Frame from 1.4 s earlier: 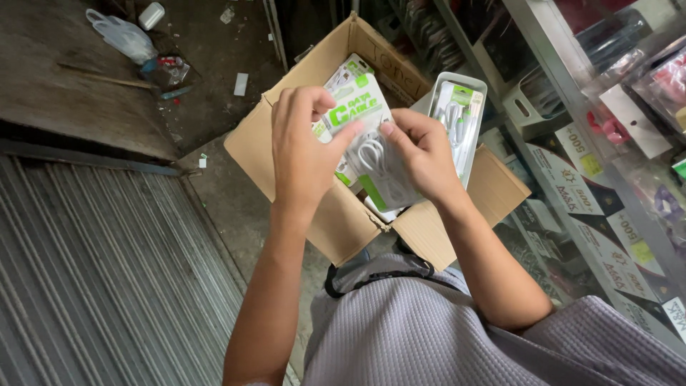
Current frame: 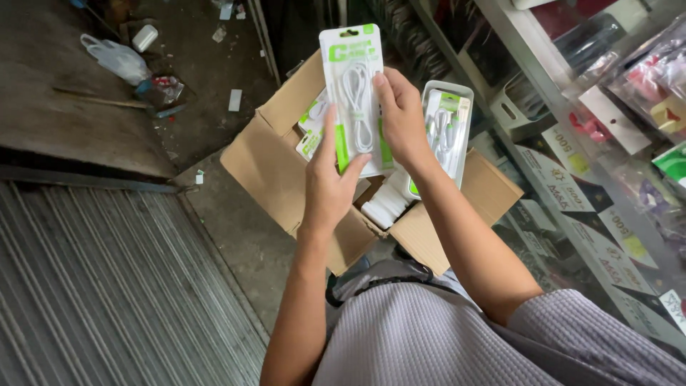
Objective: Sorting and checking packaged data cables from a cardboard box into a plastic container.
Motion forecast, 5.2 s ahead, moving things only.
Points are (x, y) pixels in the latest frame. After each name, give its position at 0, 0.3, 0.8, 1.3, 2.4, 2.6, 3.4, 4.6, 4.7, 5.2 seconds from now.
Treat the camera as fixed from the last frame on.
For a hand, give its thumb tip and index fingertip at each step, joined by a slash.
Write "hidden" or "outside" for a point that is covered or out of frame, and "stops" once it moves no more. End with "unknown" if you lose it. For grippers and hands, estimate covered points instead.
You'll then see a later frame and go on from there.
green and white data cable packaging: (357, 101) (358, 112) (352, 127) (355, 131) (356, 131) (339, 133) (350, 153) (371, 135) (375, 135) (367, 139)
coiled white cable: (358, 105) (358, 112) (351, 121) (346, 101) (345, 104) (328, 115) (292, 103) (355, 128) (356, 126) (348, 136)
left hand: (367, 158)/(328, 106) (368, 162)/(343, 119) (359, 164)/(327, 122) (359, 148)/(339, 113) (351, 143)/(340, 109) (351, 115)/(331, 108) (279, 81)/(293, 78) (354, 142)/(346, 134) (358, 149)/(347, 140) (347, 148)/(335, 145)
right hand: (377, 77)/(363, 75) (378, 92)/(368, 91) (373, 109)/(365, 108) (371, 112)/(366, 112) (364, 143)/(368, 139) (354, 169)/(347, 148) (340, 188)/(366, 131) (368, 139)/(362, 135) (370, 138)/(364, 136) (359, 144)/(369, 124)

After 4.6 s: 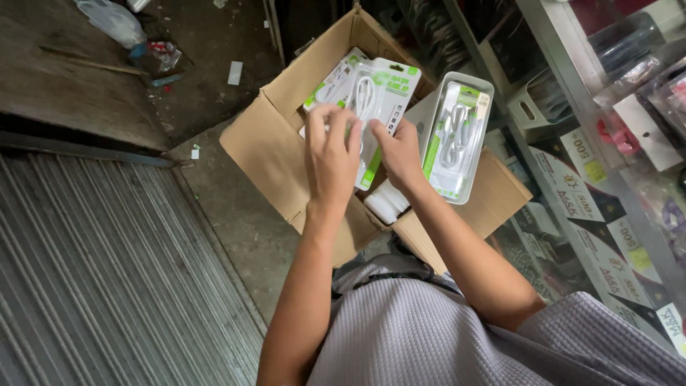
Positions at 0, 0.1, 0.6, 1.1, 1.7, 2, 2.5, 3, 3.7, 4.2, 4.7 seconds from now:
green and white data cable packaging: (377, 118) (381, 119) (372, 122) (350, 127) (338, 109) (355, 108) (373, 116) stops
coiled white cable: (361, 109) (362, 108) (353, 119) (323, 118) (319, 105) (338, 96) (354, 109) (360, 108) (370, 108) (368, 109) (364, 110)
left hand: (359, 125)/(351, 115) (363, 132)/(352, 123) (350, 131)/(338, 127) (319, 134)/(322, 127) (322, 120)/(319, 113) (334, 107)/(328, 100) (347, 113)/(345, 109) (352, 111)/(349, 109) (354, 116)/(359, 107) (355, 120)/(355, 110) (346, 123)/(346, 120)
right hand: (373, 123)/(367, 118) (375, 121)/(369, 119) (363, 127)/(375, 108) (358, 126)/(363, 119) (348, 120)/(354, 97) (355, 128)/(368, 122) (368, 123)/(382, 125) (364, 132)/(376, 135) (359, 133)/(387, 126) (365, 135)/(386, 125) (366, 134)/(385, 132)

